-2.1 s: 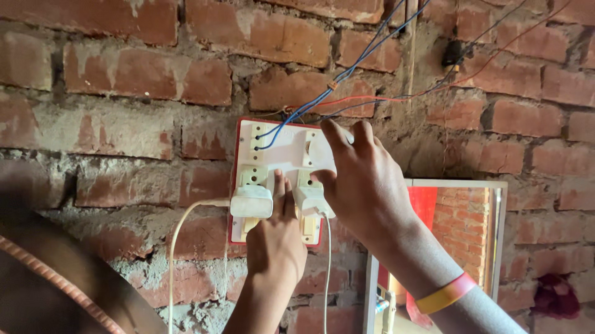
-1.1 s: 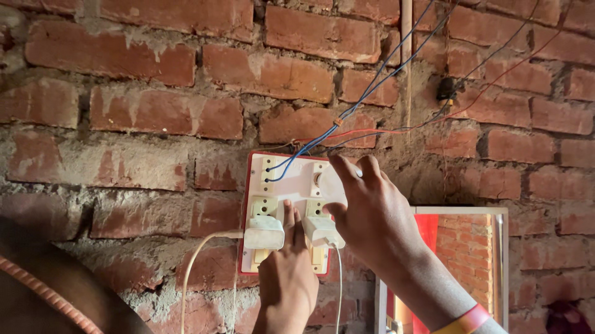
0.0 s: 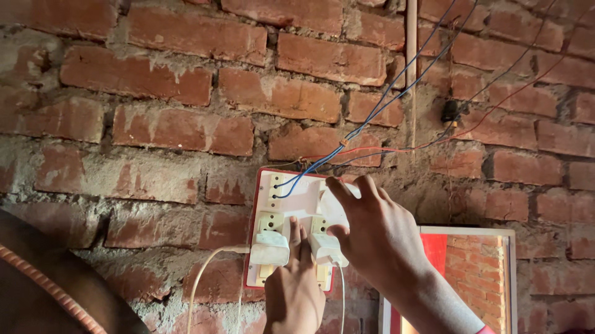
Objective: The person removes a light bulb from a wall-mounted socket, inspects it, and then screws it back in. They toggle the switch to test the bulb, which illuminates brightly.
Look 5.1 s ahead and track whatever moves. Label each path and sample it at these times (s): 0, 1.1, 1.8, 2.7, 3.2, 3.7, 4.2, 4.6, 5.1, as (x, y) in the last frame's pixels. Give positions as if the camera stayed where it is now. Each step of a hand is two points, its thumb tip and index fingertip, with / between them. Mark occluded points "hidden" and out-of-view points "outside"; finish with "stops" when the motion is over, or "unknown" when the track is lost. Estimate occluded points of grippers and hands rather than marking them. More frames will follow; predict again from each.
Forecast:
left hand: (308, 278)/(299, 221) (316, 287)/(296, 222) (310, 285)/(294, 229) (304, 282)/(291, 222) (297, 282)/(287, 221) (301, 330)/(296, 266) outside/(283, 287) (283, 327)/(298, 265) (300, 315)/(316, 263)
right hand: (334, 233)/(330, 175) (335, 234)/(328, 177) (329, 241)/(326, 177) (314, 236)/(318, 178) (314, 232)/(320, 181) (319, 248)/(327, 192) (337, 262)/(341, 211) (350, 269)/(349, 215) (356, 263)/(352, 211)

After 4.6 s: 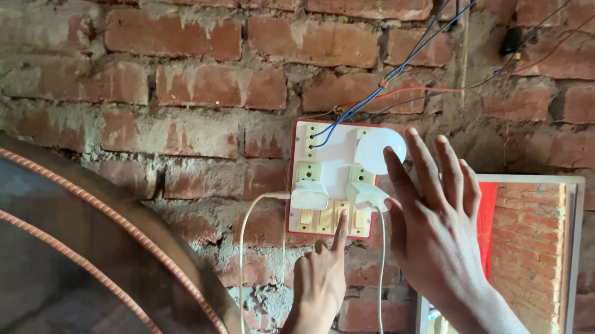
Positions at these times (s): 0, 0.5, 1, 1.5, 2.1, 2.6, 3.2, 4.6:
left hand: (325, 267)/(337, 212) (340, 259)/(355, 211) (344, 259)/(355, 215) (339, 260)/(351, 220) (343, 263)/(351, 222) (345, 259)/(354, 216) (346, 268)/(354, 219) (344, 260)/(353, 214)
right hand: (391, 206)/(390, 151) (398, 201)/(393, 148) (403, 193)/(401, 139) (421, 199)/(436, 142) (414, 199)/(429, 138) (412, 181)/(457, 121) (423, 183)/(469, 122) (429, 177)/(457, 129)

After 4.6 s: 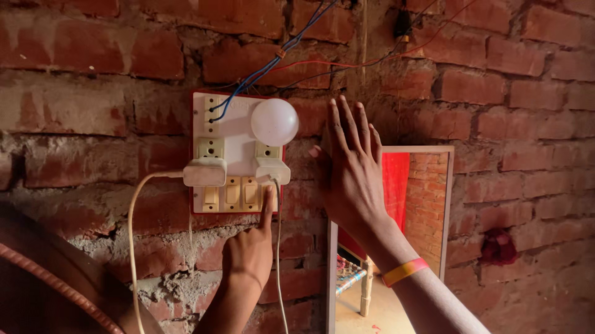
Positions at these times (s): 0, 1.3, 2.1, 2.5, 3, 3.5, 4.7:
left hand: (255, 237)/(262, 190) (259, 254)/(262, 204) (259, 253)/(264, 203) (261, 244)/(265, 195) (261, 248)/(265, 191) (257, 248)/(264, 209) (266, 263)/(265, 222)
right hand: (315, 149)/(336, 101) (315, 149)/(334, 104) (315, 154)/(334, 108) (316, 154)/(333, 111) (313, 158)/(328, 113) (325, 160)/(340, 114) (326, 156)/(340, 107)

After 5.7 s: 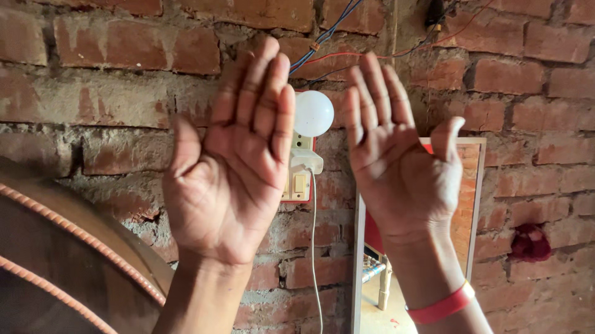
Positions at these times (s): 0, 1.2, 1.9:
left hand: (287, 133)/(210, 45) (266, 148)/(227, 75) (263, 148)/(218, 97)
right hand: (444, 98)/(376, 66) (329, 136)/(350, 70) (320, 142)/(335, 97)

